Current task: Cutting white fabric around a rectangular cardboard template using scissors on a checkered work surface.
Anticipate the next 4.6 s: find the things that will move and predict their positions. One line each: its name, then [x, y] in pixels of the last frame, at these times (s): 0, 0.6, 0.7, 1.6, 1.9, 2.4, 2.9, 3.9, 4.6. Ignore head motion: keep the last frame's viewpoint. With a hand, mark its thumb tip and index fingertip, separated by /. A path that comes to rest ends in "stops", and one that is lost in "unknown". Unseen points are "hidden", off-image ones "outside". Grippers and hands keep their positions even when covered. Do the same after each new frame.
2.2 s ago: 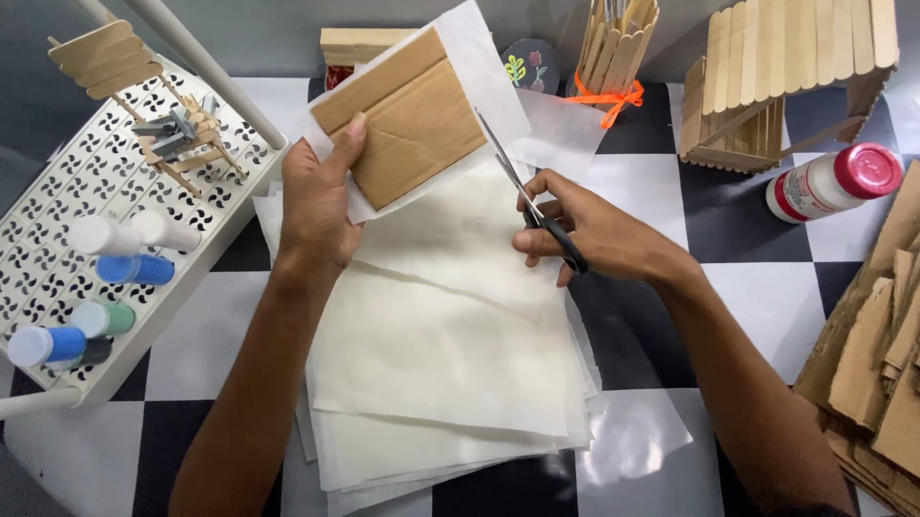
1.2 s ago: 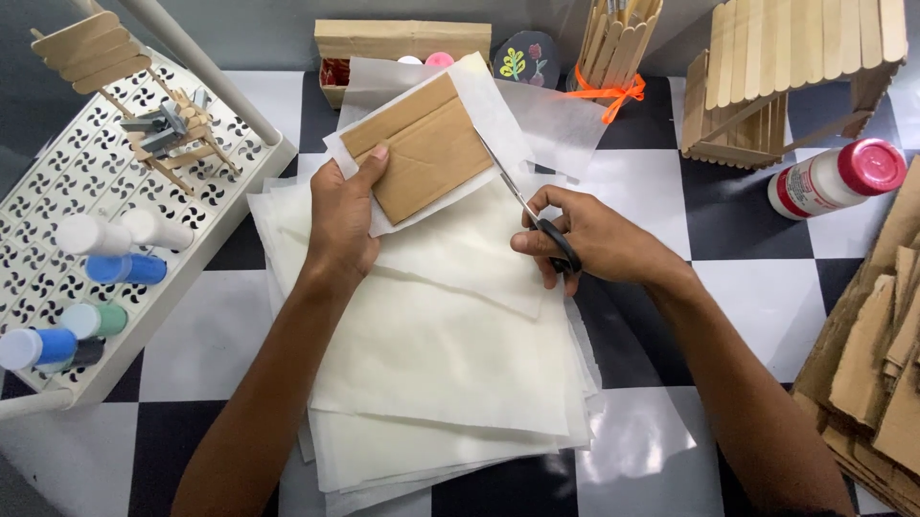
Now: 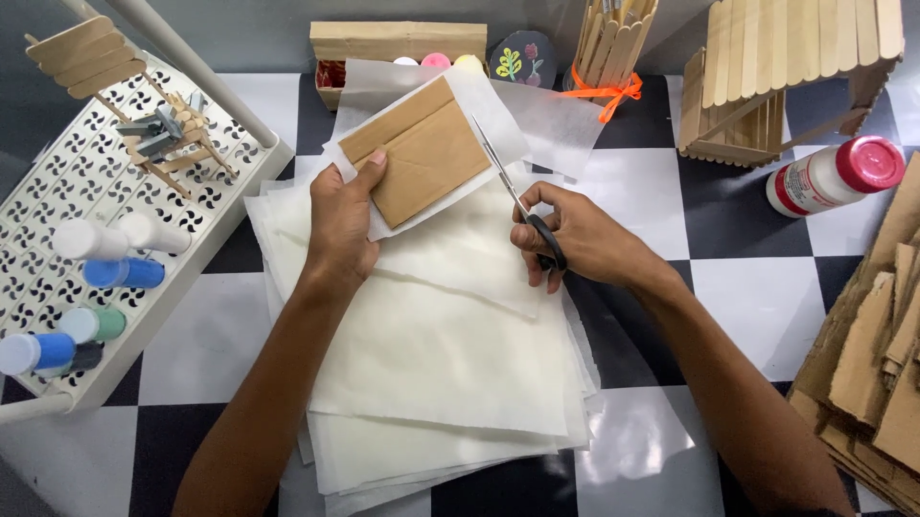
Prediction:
brown cardboard template: [415, 152] [414, 150] [417, 151] [422, 152] [428, 155] [434, 160] [438, 162] [445, 172] [445, 171]
black-handled scissors: [520, 207] [521, 206] [518, 204] [519, 201] [518, 196] [519, 192] [521, 192] [523, 187] [531, 187]
small white fabric rectangle: [424, 149] [423, 149] [426, 149] [431, 149] [437, 152] [441, 157] [445, 161] [448, 170] [445, 171]
left hand: [384, 150]/[376, 145] [383, 148]/[374, 142] [385, 147]/[378, 141] [389, 149]/[385, 141] [394, 152]/[391, 144] [400, 155]/[398, 147] [403, 157]/[398, 150] [412, 163]/[405, 152] [413, 163]/[407, 152]
right hand: [502, 234]/[513, 226] [502, 238]/[514, 226] [500, 235]/[513, 226] [499, 234]/[511, 220] [498, 228]/[511, 216] [499, 226]/[512, 214] [498, 224]/[513, 211] [502, 214]/[514, 207] [506, 214]/[523, 201]

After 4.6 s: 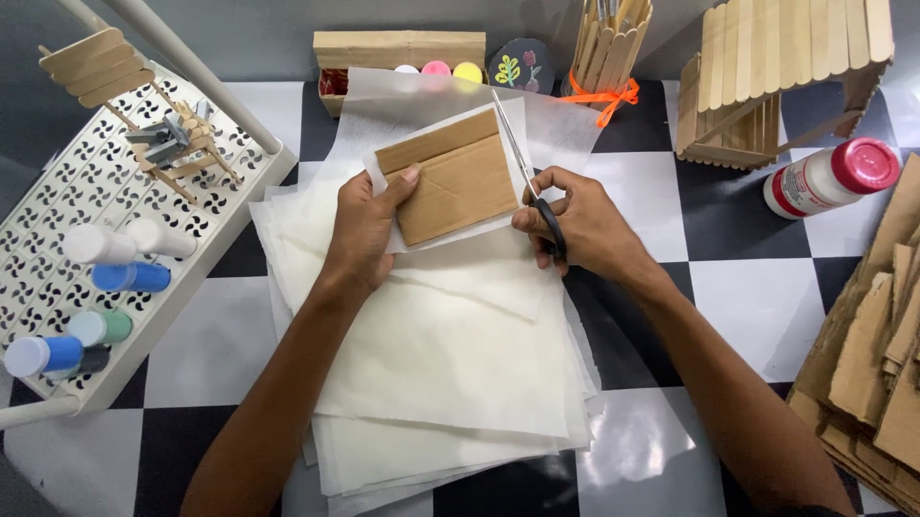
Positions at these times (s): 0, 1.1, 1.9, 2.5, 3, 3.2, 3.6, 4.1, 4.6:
brown cardboard template: [447, 175] [455, 186] [485, 208] [499, 177] [457, 189] [487, 209] [497, 259] [519, 254] [556, 205]
black-handled scissors: [530, 190] [552, 203] [523, 189] stops
small white fabric rectangle: [447, 175] [448, 186] [482, 208] [498, 148] [457, 188] [487, 208] [497, 259] [519, 254] [558, 203]
left hand: [415, 167]/[409, 157] [420, 168]/[423, 164] [449, 183]/[451, 175] [405, 145]/[405, 151] [445, 179]/[441, 177] [468, 203]/[463, 197] [415, 185]/[402, 162] [403, 211]/[374, 184] [433, 247]/[402, 192]
right hand: [507, 217]/[524, 205] [567, 233]/[572, 205] [527, 195]/[532, 181] [533, 188]/[551, 180] [486, 292]/[491, 235] [534, 185]/[552, 146] [525, 225]/[520, 180] [546, 222]/[532, 190] [590, 179]/[578, 145]

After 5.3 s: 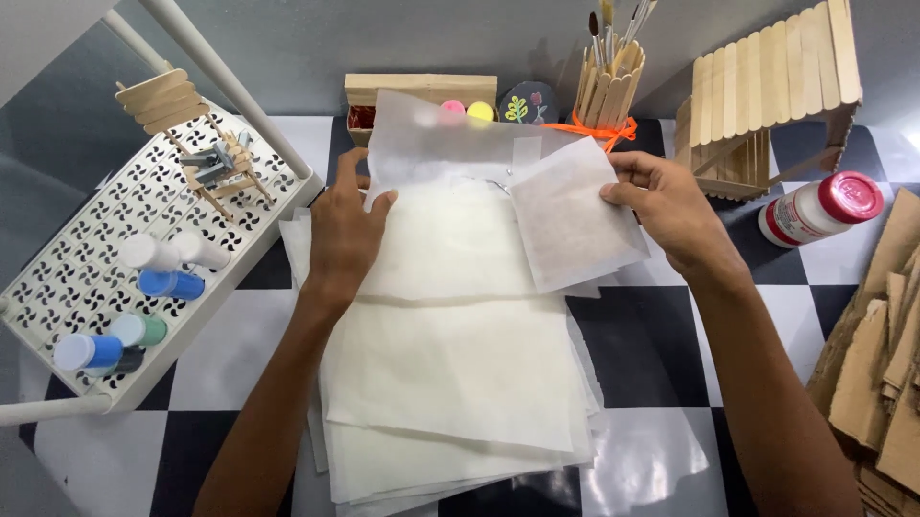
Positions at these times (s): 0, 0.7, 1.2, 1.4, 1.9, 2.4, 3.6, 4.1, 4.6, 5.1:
brown cardboard template: [578, 215] [587, 210] [570, 216] [550, 237] [511, 253] [462, 281] [463, 226] [464, 235] [460, 244] [448, 268]
small white fabric rectangle: [578, 214] [587, 208] [570, 216] [550, 237] [511, 249] [462, 278] [466, 256] [458, 238] [443, 219] [443, 209]
large cut white fabric sheet: [438, 208] [431, 223] [440, 270] [451, 257] [444, 241] [455, 238] [436, 270] [451, 251] [456, 295] [453, 198]
left hand: [387, 196]/[363, 154] [381, 189]/[357, 136] [367, 283]/[367, 257] [411, 283]/[406, 251] [430, 224]/[418, 182] [410, 231]/[390, 202] [402, 204]/[412, 216] [422, 230]/[388, 194] [403, 220]/[373, 188] [402, 222]/[372, 194]
right hand: [601, 191]/[593, 159] [617, 181]/[608, 151] [602, 187]/[588, 160] [570, 208]/[559, 181] [540, 219]/[531, 200] [491, 247]/[489, 222] [464, 253]/[446, 236] [415, 294]/[425, 264] [494, 237]/[502, 191] [481, 258]/[485, 251]

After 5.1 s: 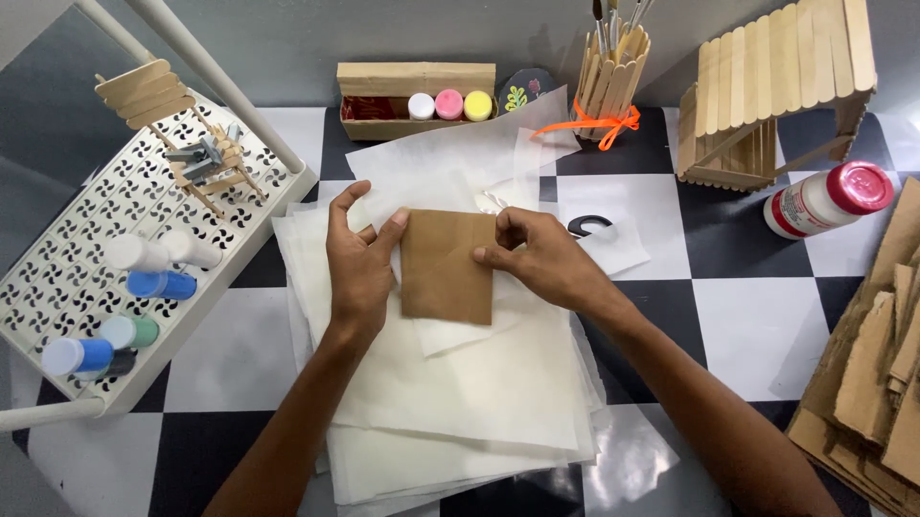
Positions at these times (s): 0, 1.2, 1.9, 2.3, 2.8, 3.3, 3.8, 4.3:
brown cardboard template: [448, 266] [485, 230] [523, 219] [531, 218] [600, 149] [678, 109] [584, 175] [604, 199]
small white fabric rectangle: [443, 205] [495, 165] [503, 181] [513, 173] [581, 99] [650, 73] [556, 145] [572, 186]
large cut white fabric sheet: [453, 194] [427, 250] [449, 248] [460, 252] [500, 286] [591, 287] [657, 296] [640, 248]
left hand: [401, 219]/[369, 190] [402, 229]/[380, 195] [424, 234]/[382, 181] [434, 238]/[397, 181] [456, 234]/[451, 200] [556, 253]/[559, 225] [621, 288]/[661, 242] [616, 332]/[627, 288]
right hand: [482, 256]/[487, 248] [511, 203]/[512, 202] [535, 214]/[559, 171] [537, 214]/[548, 181] [612, 141]/[620, 100] [697, 110]/[713, 56] [595, 170]/[592, 136] [610, 187]/[598, 170]

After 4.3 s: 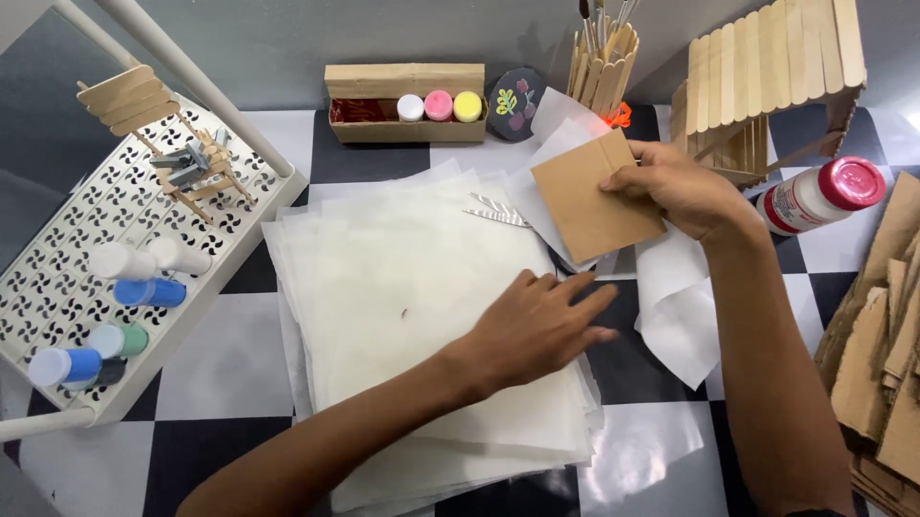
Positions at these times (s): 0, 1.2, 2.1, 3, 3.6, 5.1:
brown cardboard template: [597, 197] [439, 262] [431, 285] [432, 280] [439, 260] [446, 272]
small white fabric rectangle: [563, 184] [449, 224] [447, 244] [446, 258] [440, 252] [446, 271]
left hand: [609, 331]/[620, 287] [382, 219]/[373, 187] [341, 214]/[333, 183] [396, 273]/[387, 243] [383, 201]/[383, 202] [410, 242]/[393, 204]
right hand: [602, 185]/[589, 168] [452, 268]/[441, 242] [454, 308]/[442, 254] [471, 318]/[448, 270] [456, 325]/[439, 268] [484, 255]/[482, 216]

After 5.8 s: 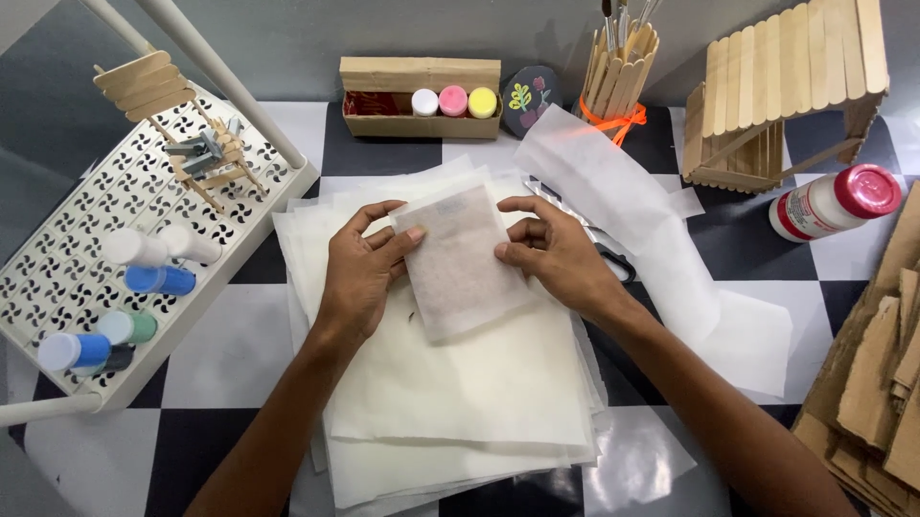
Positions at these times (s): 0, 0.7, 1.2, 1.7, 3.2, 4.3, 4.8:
brown cardboard template: [461, 261] [453, 236] [477, 261] [464, 246] [462, 232] [469, 219] [453, 206]
small white fabric rectangle: [463, 257] [453, 235] [477, 261] [468, 246] [465, 231] [467, 233] [449, 213]
left hand: [421, 232]/[405, 203] [426, 227]/[414, 206] [457, 256]/[455, 243] [451, 245]/[447, 238] [457, 240]/[455, 226] [434, 232]/[457, 218] [446, 230]/[438, 206]
right hand: [501, 255]/[498, 208] [496, 248]/[500, 202] [518, 233]/[524, 180] [521, 237]/[529, 179] [509, 223]/[513, 203] [509, 255]/[509, 268] [501, 229]/[524, 175]

